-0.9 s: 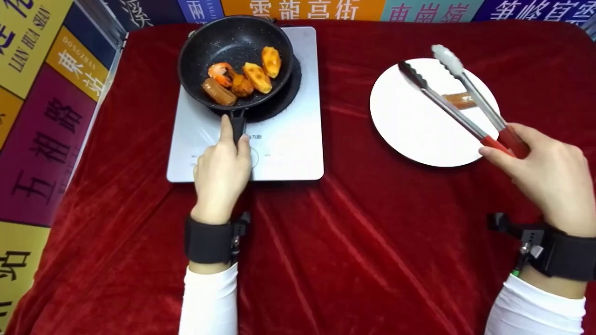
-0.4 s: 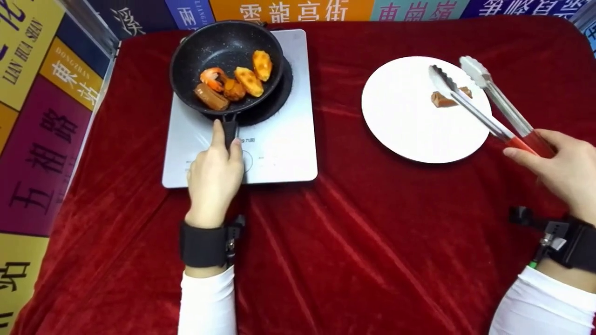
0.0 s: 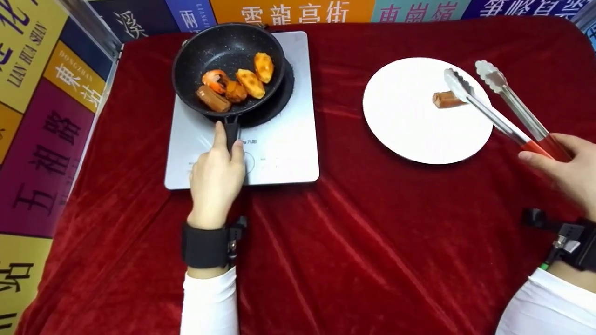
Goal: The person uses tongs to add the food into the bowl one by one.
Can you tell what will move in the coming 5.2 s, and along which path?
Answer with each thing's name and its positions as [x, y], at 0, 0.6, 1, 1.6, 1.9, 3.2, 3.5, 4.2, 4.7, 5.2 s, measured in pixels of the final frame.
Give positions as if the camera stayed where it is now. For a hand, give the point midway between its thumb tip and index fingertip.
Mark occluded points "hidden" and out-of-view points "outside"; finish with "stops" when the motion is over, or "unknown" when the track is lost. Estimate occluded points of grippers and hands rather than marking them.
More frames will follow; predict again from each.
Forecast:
metal tongs with red handles: [514, 119] [510, 129] [493, 132] [485, 129] [480, 127] [477, 150] [480, 156] [477, 155] [477, 147] [465, 128]
brown sausage piece: [452, 98] [452, 98] [452, 98] [442, 96] [439, 95] [448, 116] [450, 120] [448, 118] [447, 111] [434, 92]
right hand: [533, 145] [536, 150] [518, 152] [509, 147] [503, 144] [501, 167] [500, 178] [497, 178] [498, 172] [490, 154]

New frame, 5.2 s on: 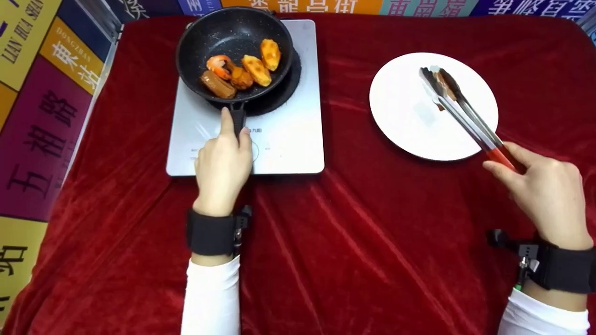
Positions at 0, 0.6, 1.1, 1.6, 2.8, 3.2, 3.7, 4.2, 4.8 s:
metal tongs with red handles: [472, 125] [416, 83] [342, 66] [300, 61] [285, 59] [284, 56] [279, 57] [279, 56] [348, 49]
brown sausage piece: [445, 87] [376, 42] [300, 25] [263, 24] [250, 24] [249, 31] [238, 45] stops
right hand: [495, 151] [437, 111] [369, 92] [327, 84] [308, 80] [307, 79] [307, 78] [308, 77] [370, 77]

